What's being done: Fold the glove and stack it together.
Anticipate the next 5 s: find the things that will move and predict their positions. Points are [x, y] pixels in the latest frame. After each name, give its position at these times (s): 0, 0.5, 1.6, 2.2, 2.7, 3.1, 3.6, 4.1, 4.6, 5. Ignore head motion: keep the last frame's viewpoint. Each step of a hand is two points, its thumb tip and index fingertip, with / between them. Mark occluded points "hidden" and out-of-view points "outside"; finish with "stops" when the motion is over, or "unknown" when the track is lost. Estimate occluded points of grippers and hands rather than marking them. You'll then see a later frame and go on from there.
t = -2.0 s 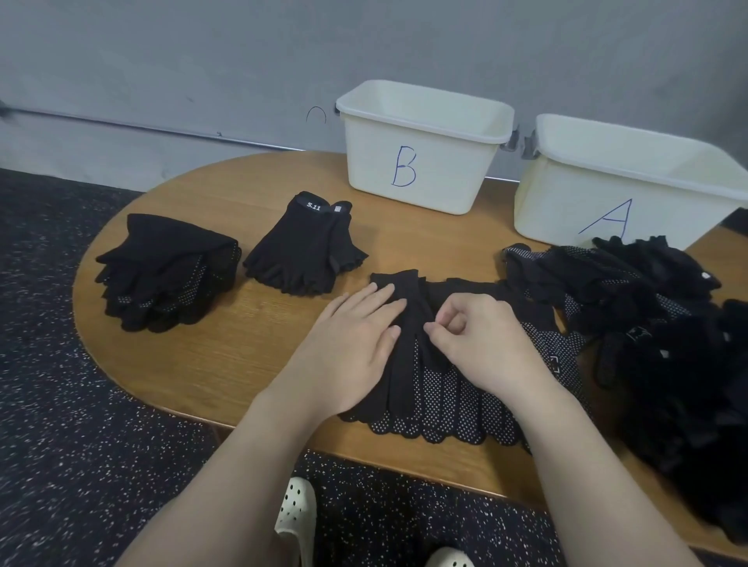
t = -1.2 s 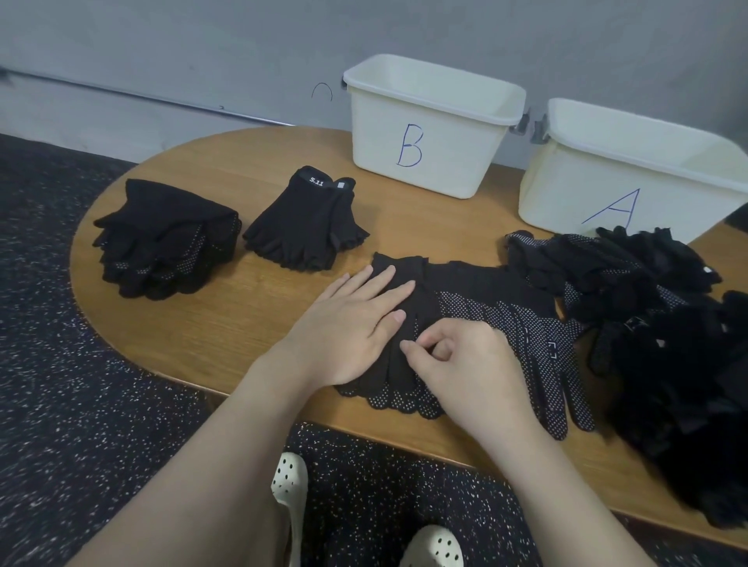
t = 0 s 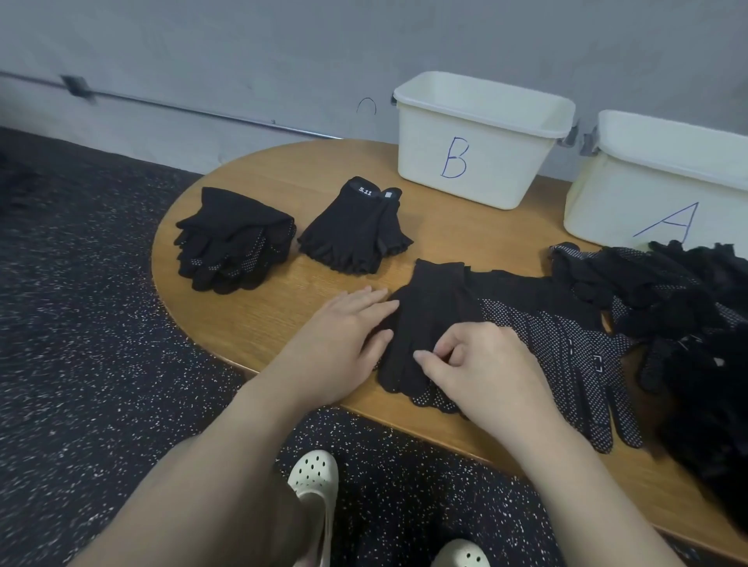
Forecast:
pair of black dotted gloves: [425, 325] [425, 325] [416, 334] [404, 326] [429, 322] [420, 348] [414, 342] [427, 325] [430, 347] [439, 372]
left hand: [389, 329]/[397, 292] [382, 319]/[397, 288] [383, 316]/[381, 294] [364, 303]/[380, 286] [419, 293]/[430, 272] [420, 302]/[420, 283] [424, 294]/[425, 265] [425, 288]/[424, 281] [427, 289]/[423, 281] [412, 362]/[414, 357]
right hand: [413, 345]/[437, 367] [427, 352]/[438, 369] [423, 308]/[417, 292] [389, 332]/[393, 289] [409, 388]/[397, 327] [406, 389]/[412, 323] [402, 384]/[408, 318] [391, 396]/[385, 338] [468, 356]/[451, 334] [491, 332]/[485, 349]

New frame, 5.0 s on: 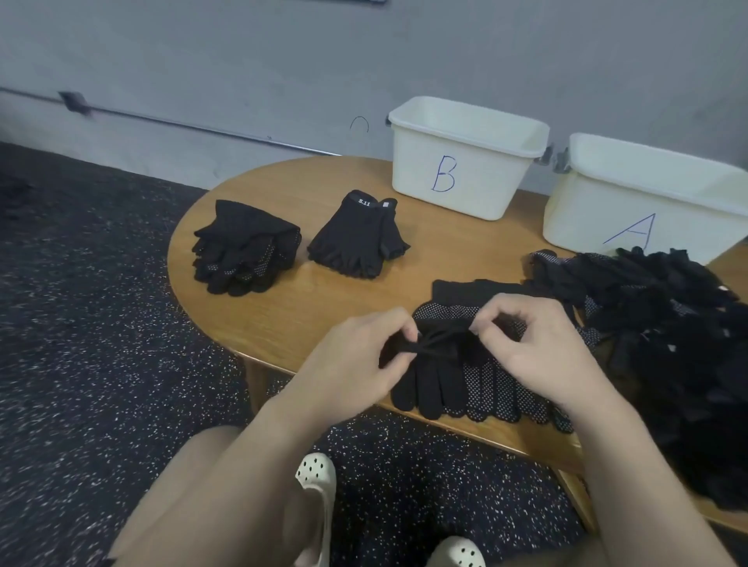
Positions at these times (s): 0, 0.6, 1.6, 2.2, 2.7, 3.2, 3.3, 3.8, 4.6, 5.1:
pair of black dotted gloves: [435, 360] [428, 373] [430, 367] [391, 309] [287, 257] [250, 220] [249, 203] [246, 211] [251, 216] [257, 223]
left hand: [411, 352]/[412, 347] [420, 354]/[425, 341] [419, 341]/[411, 336] [371, 276]/[381, 275] [262, 225]/[272, 222] [237, 191]/[243, 190] [228, 197]/[234, 194] [210, 204]/[212, 200] [227, 221]/[226, 200] [224, 233]/[222, 211]
right hand: [478, 325]/[474, 339] [434, 345]/[418, 318] [438, 340]/[437, 306] [405, 301]/[406, 294] [290, 252]/[299, 245] [257, 192]/[262, 210] [264, 178]/[266, 196] [259, 185]/[265, 210] [259, 208]/[264, 194] [293, 205]/[299, 209]

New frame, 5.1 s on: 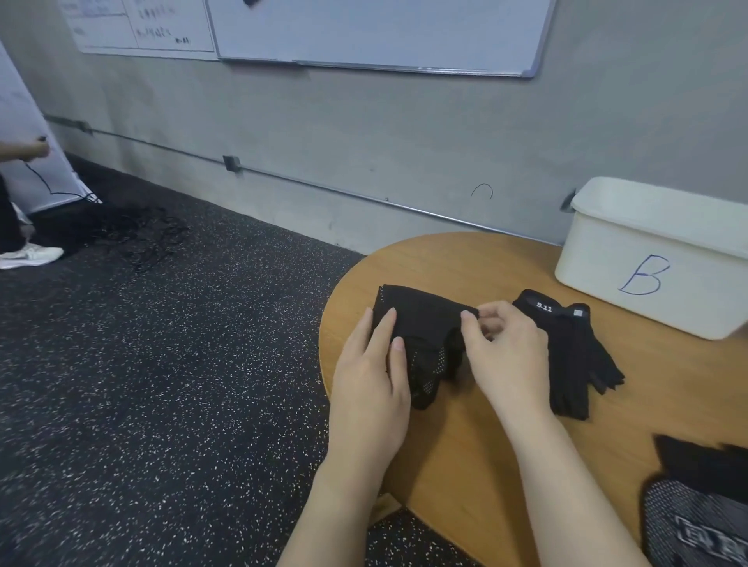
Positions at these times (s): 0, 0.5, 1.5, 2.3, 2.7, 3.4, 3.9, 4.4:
black dotted glove: hidden hidden outside outside outside outside [681, 552] outside
left hand: [396, 339]/[391, 307] [520, 434]/[521, 376] [740, 521]/[746, 478] [735, 539]/[739, 498] [746, 534]/[732, 485] [666, 482]/[695, 490] [614, 457]/[652, 500] [603, 442]/[628, 458]
right hand: [469, 308]/[471, 310] [620, 403]/[613, 431] outside outside outside outside [697, 543]/[682, 478] outside

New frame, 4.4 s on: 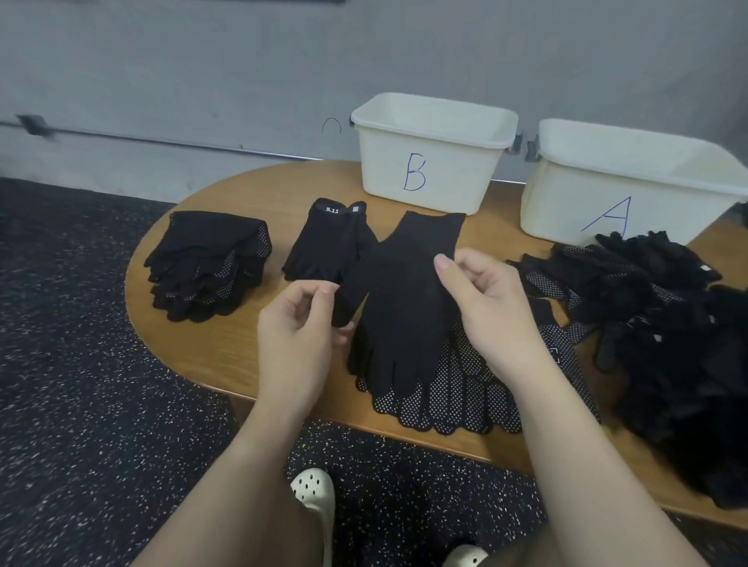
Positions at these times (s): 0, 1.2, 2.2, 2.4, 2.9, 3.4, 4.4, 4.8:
black dotted glove: [403, 298] [398, 330] [406, 344] [415, 345] [428, 339] [367, 390] stops
black dotted glove: [549, 277] [549, 277] [549, 277] [549, 277] [549, 277] [552, 265] [495, 217] [392, 280]
left hand: [328, 288]/[345, 294] [376, 292]/[397, 272] [377, 316]/[371, 309] [398, 318]/[392, 300] [445, 345]/[439, 295] [480, 337]/[460, 276] [439, 313]/[428, 266] [380, 280]/[386, 255]
right hand: [438, 251]/[441, 285] [418, 285]/[411, 307] [430, 298]/[435, 303] [437, 293]/[439, 291] [463, 333]/[477, 293] [545, 282]/[545, 278] [536, 210]/[532, 212] [431, 256]/[423, 260]

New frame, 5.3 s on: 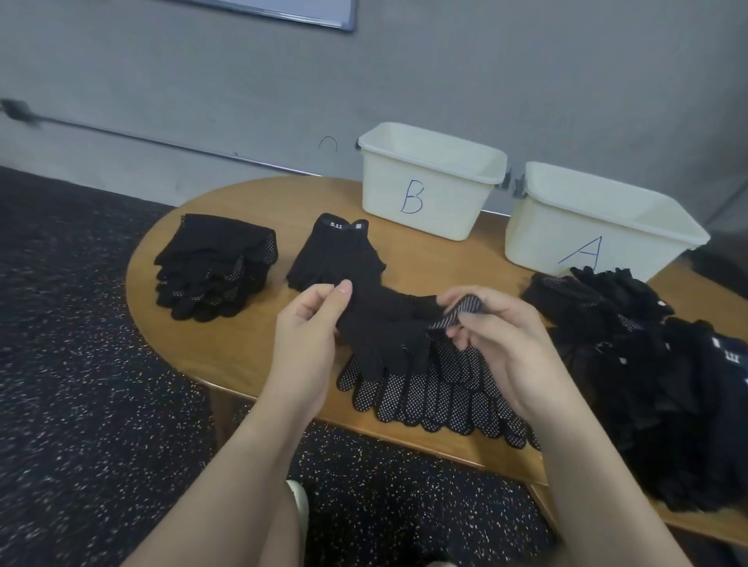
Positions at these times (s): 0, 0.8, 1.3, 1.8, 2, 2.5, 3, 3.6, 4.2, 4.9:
black dotted glove: [386, 321] [398, 344] [387, 331] [400, 320] [406, 309] [403, 338] [404, 342] [402, 347] [404, 349] [415, 353]
left hand: [348, 284]/[362, 303] [368, 303]/[376, 291] [365, 335]/[370, 322] [359, 339]/[365, 329] [356, 336]/[365, 327] [357, 352]/[352, 361] [356, 345]/[352, 363] [356, 352]/[351, 363] [385, 320]/[394, 303] [431, 383]/[418, 310]
right hand: [462, 310]/[442, 313] [422, 306]/[417, 320] [406, 280]/[411, 305] [419, 269]/[425, 288] [431, 268]/[438, 290] [433, 294]/[443, 318] [421, 287]/[441, 308] [426, 298]/[435, 312] [422, 302]/[431, 312] [439, 311]/[431, 302]

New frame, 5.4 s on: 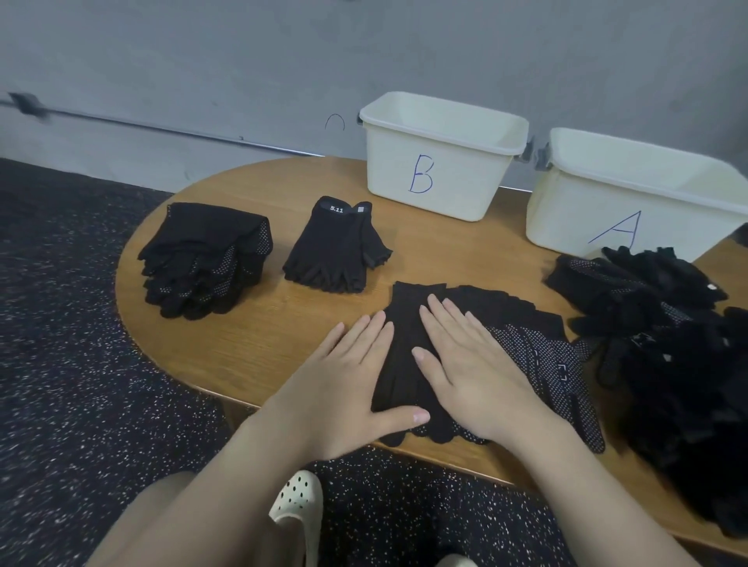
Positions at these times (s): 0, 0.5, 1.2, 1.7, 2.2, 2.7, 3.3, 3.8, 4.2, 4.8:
black dotted glove: [406, 357] [404, 361] [410, 353] [412, 354] [410, 358] [415, 361] [417, 357] [412, 355] [399, 351] [403, 374]
left hand: [425, 409]/[392, 313] [399, 308]/[410, 284] [408, 305]/[409, 292] [410, 305]/[416, 285] [408, 305]/[419, 286] [423, 312]/[419, 302] [420, 287]/[415, 289] [411, 276]/[404, 283] [386, 281]/[386, 261] [400, 351]/[409, 339]
right hand: [420, 347]/[422, 299] [423, 350]/[417, 310] [396, 440]/[379, 384] [392, 454]/[372, 395] [414, 418]/[401, 390] [462, 307]/[453, 288] [433, 304]/[448, 312] [428, 308]/[440, 323] [421, 325]/[423, 320] [431, 354]/[415, 336]

